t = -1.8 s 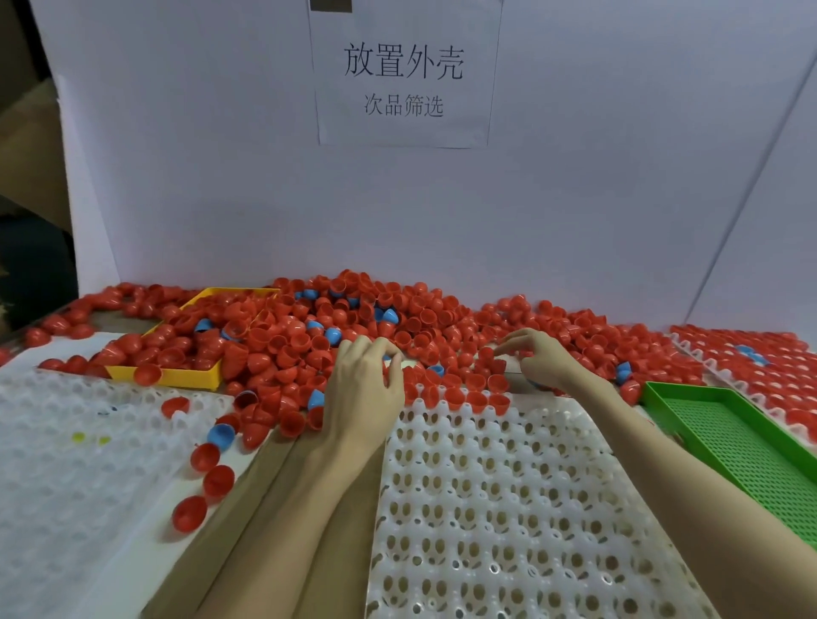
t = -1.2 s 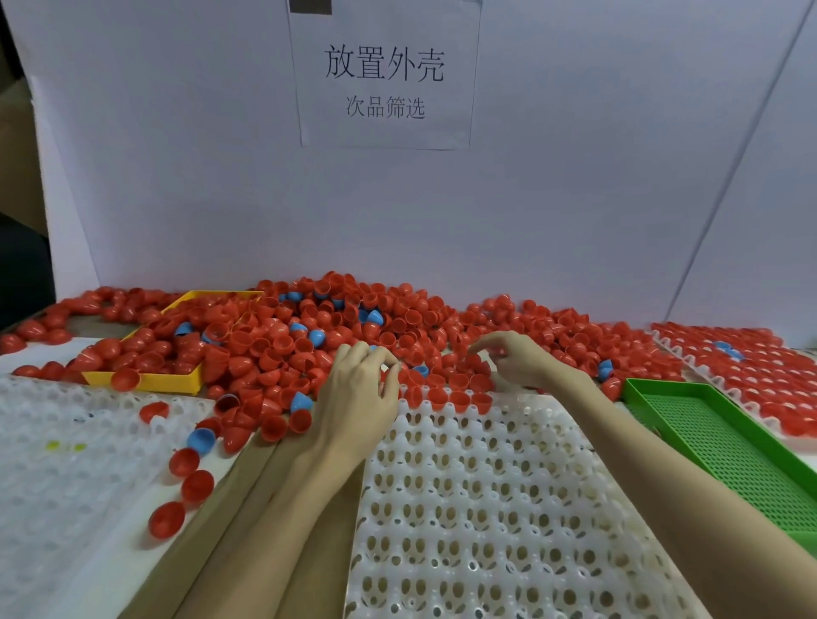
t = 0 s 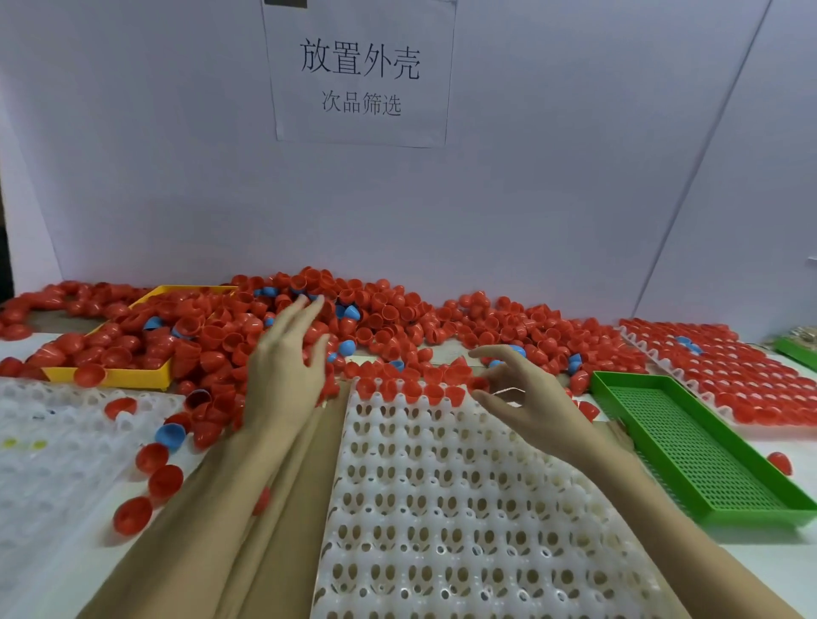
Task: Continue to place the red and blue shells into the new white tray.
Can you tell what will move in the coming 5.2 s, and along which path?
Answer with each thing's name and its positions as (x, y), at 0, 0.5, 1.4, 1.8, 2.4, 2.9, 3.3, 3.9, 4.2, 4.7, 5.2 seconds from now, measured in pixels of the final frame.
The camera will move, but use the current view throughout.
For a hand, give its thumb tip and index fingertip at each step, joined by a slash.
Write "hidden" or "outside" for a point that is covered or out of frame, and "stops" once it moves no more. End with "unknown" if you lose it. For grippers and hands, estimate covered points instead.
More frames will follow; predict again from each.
red plastic half shell: hidden hidden hidden (443, 328) (444, 376) (415, 362) hidden hidden hidden (466, 411) (469, 410)
left hand: (324, 337)/(320, 300) (404, 385)/(402, 365) (412, 396)/(408, 355) (415, 399)/(408, 363) (465, 395)/(439, 360) (417, 374)/(422, 340) (334, 364)/(333, 353) (385, 329)/(384, 338) (409, 325)/(420, 323) (451, 404)/(435, 397) (467, 420)/(461, 406)
right hand: (474, 395)/(471, 359) (467, 394)/(467, 374) (437, 333)/(410, 297) (443, 334)/(440, 322) (452, 376)/(439, 364) (459, 371)/(440, 360) (510, 355)/(490, 355) (509, 355)/(488, 356) (511, 357)/(491, 356) (469, 411)/(454, 389) (476, 400)/(471, 396)

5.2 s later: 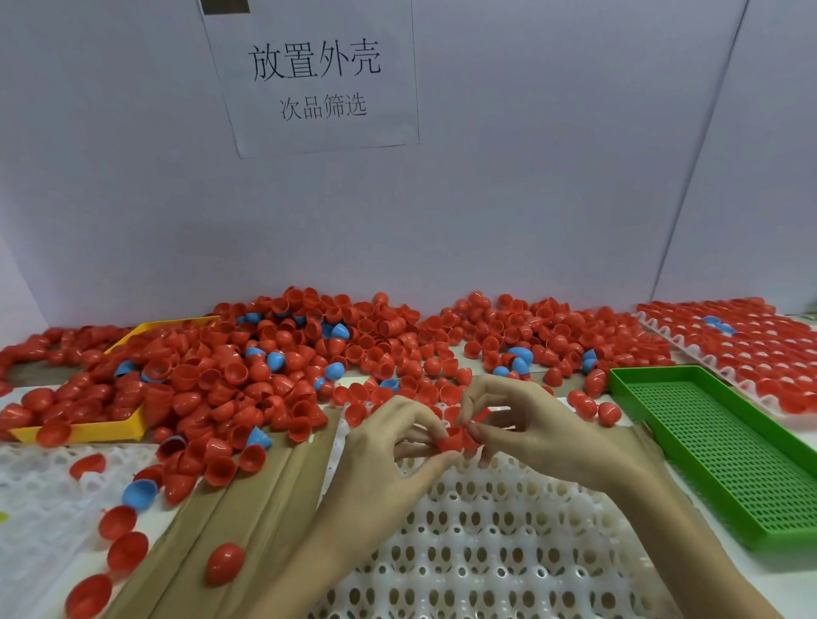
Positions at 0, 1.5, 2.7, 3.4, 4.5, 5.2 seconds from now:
red plastic half shell: (460, 440) (504, 416) (496, 418) stops
red plastic half shell: hidden hidden hidden (449, 424) (528, 416) (520, 418)
left hand: (458, 453)/(448, 438) (360, 420)/(351, 391) (395, 410)/(397, 399) (434, 418)/(443, 414) (464, 488)/(453, 496) (463, 489)/(452, 491)
right hand: (471, 424)/(464, 420) (496, 402)/(493, 394) (534, 370)/(536, 364) (466, 414)/(451, 409) (523, 408)/(516, 403) (485, 357)/(467, 334)

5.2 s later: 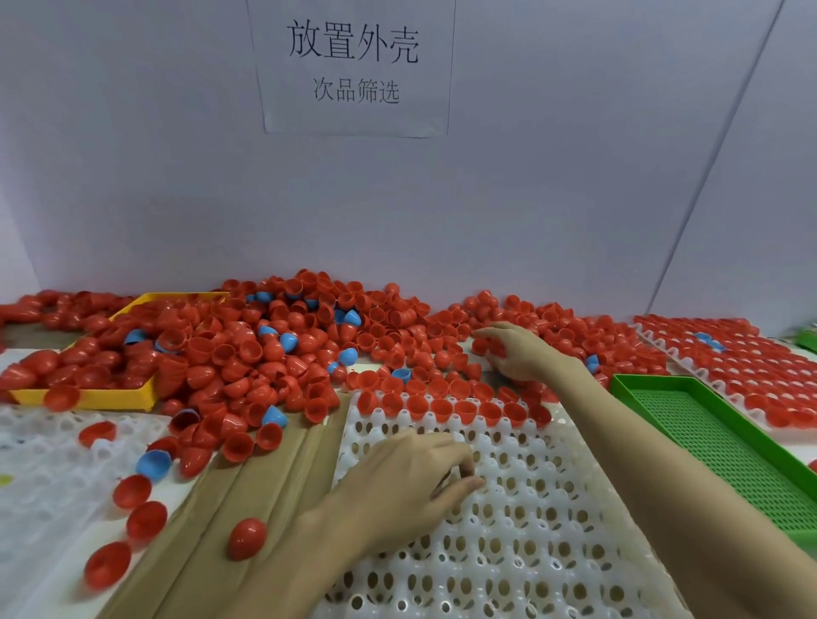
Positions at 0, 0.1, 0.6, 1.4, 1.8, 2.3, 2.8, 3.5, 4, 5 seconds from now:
red plastic half shell: (485, 345) (482, 347) (506, 369) (561, 394) (507, 414) (524, 436) (586, 417) (611, 410) (534, 419) (534, 419)
red plastic half shell: hidden hidden hidden hidden hidden hidden hidden hidden (457, 361) (487, 394)
left hand: (488, 475)/(472, 478) (485, 473)/(468, 477) (482, 475)/(469, 477) (487, 469)/(479, 469) (480, 432)/(465, 398) (473, 421)/(477, 421) (466, 456)/(457, 460) (463, 379)/(461, 387) (454, 354)/(435, 376) (483, 388)/(483, 388)
right hand: (492, 355)/(475, 330) (490, 353)/(476, 335) (509, 355)/(505, 339) (531, 392)/(531, 399) (489, 411)/(482, 427) (487, 423)/(492, 415) (569, 411)/(562, 411) (571, 403)/(569, 398) (555, 394)/(552, 396) (503, 408)/(497, 383)

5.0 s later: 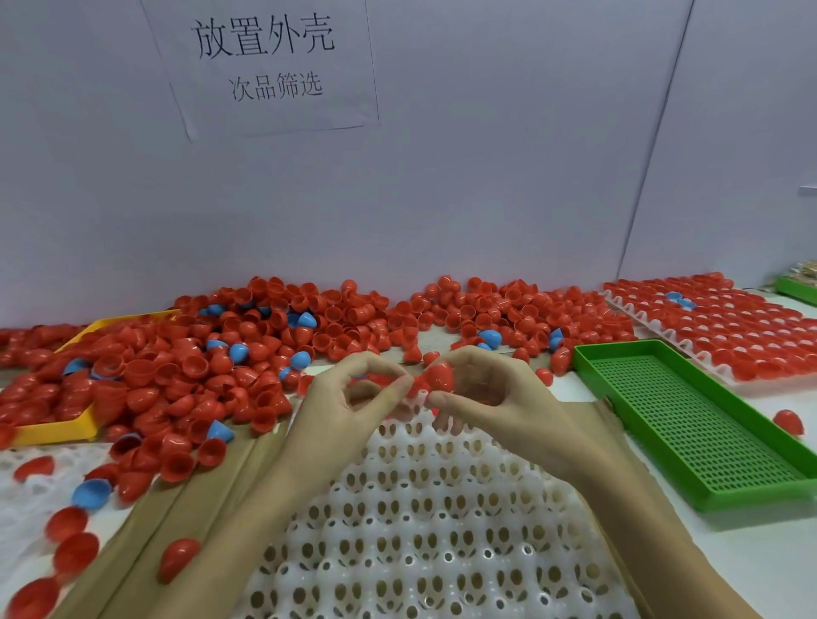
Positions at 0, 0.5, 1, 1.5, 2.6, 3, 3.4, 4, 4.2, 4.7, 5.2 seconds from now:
red plastic half shell: (416, 384) (396, 373) (388, 419) (286, 434) (296, 453) stops
red plastic half shell: hidden hidden hidden hidden hidden hidden (395, 327) (436, 330) (420, 336) (417, 341) (389, 385)
left hand: (410, 379)/(412, 378) (393, 390)/(399, 381) (390, 413)/(392, 398) (288, 421)/(293, 414) (279, 399)/(278, 408) (269, 392)/(267, 401) (273, 394)/(268, 406) (290, 385)/(293, 386) (314, 392)/(315, 384) (335, 400)/(342, 374) (355, 397)/(356, 371)
right hand: (432, 397)/(429, 372) (430, 400)/(425, 377) (405, 434)/(405, 399) (470, 365)/(464, 339) (428, 343)/(412, 334) (387, 336)/(345, 305) (402, 333)/(384, 327) (434, 320)/(419, 301) (416, 324)/(401, 310) (409, 333)/(394, 332) (386, 378)/(364, 370)

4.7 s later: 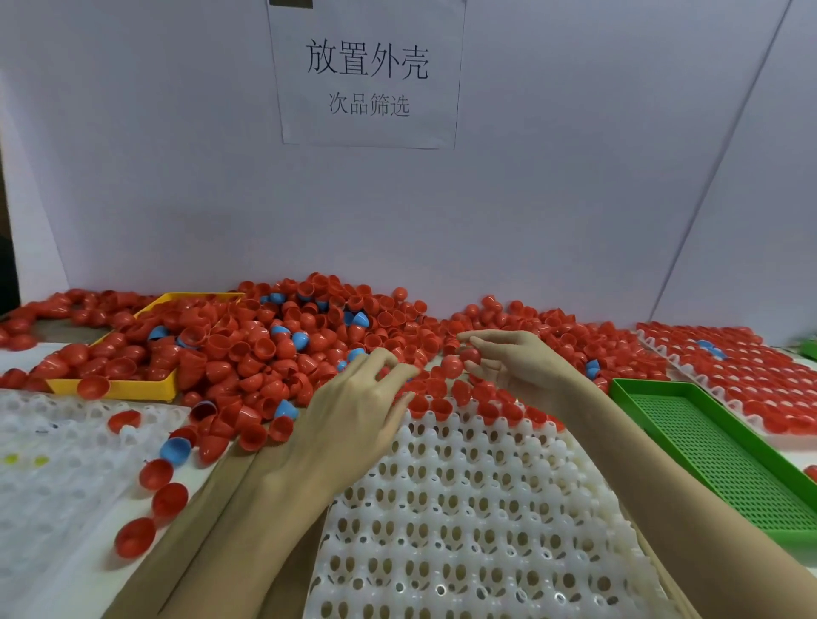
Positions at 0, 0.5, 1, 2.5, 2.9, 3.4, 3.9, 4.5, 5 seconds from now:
red plastic half shell: (468, 354) (449, 390) (454, 409) (387, 441) stops
red plastic half shell: hidden hidden hidden hidden hidden (500, 341) (498, 381) (451, 408) (446, 436)
left hand: (411, 395)/(418, 373) (432, 395)/(435, 372) (432, 381)/(436, 405) (433, 366)/(447, 360) (454, 357)/(455, 348) (467, 345)/(459, 336) (452, 403)/(452, 377) (417, 411)/(432, 405) (420, 441)/(426, 438)
right hand: (471, 345)/(456, 342) (464, 381)/(441, 372) (472, 393)/(448, 398) (514, 370)/(494, 379) (523, 361)/(504, 369) (528, 356)/(509, 358) (479, 396)/(469, 383) (517, 359)/(499, 356) (528, 360)/(511, 354)

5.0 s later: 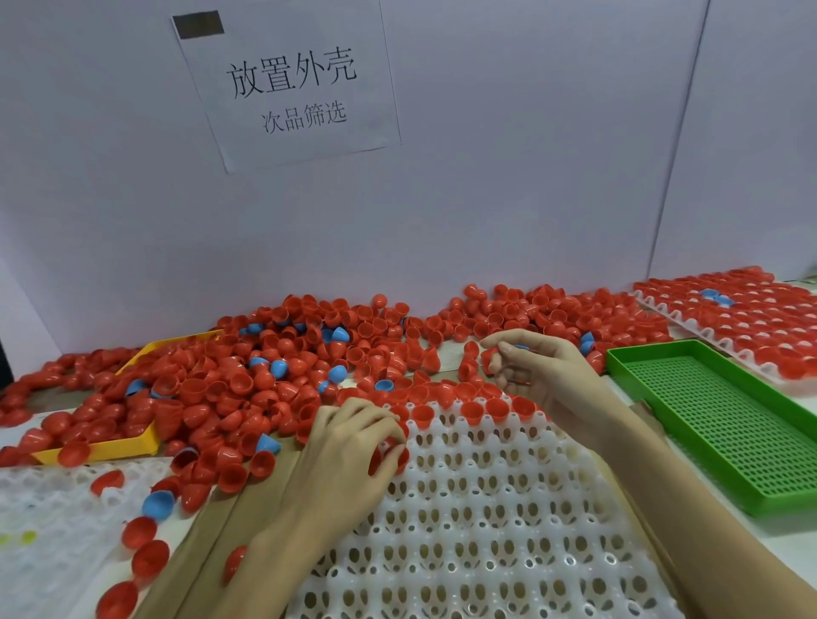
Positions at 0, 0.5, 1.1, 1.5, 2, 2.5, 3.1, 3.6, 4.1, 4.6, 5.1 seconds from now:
red plastic half shell: hidden (401, 348) (422, 349) (432, 370) (464, 338) (461, 380) (417, 424) (423, 434) stops
left hand: (402, 454)/(406, 450) (413, 348)/(420, 346) (427, 340)/(432, 337) (442, 399)/(443, 385) (350, 383)/(336, 335) (428, 404)/(434, 378) (411, 418)/(416, 406) (420, 422)/(426, 414) (358, 396)/(357, 373) (364, 405)/(364, 386) (368, 406)/(365, 390)
right hand: (499, 351)/(481, 347) (505, 349)/(489, 347) (508, 349)/(490, 348) (459, 381)/(443, 349) (479, 348)/(469, 349) (468, 358)/(445, 384) (477, 358)/(452, 379) (554, 326)/(531, 335) (557, 376)/(543, 343) (539, 390)/(541, 366) (535, 342)/(502, 326)

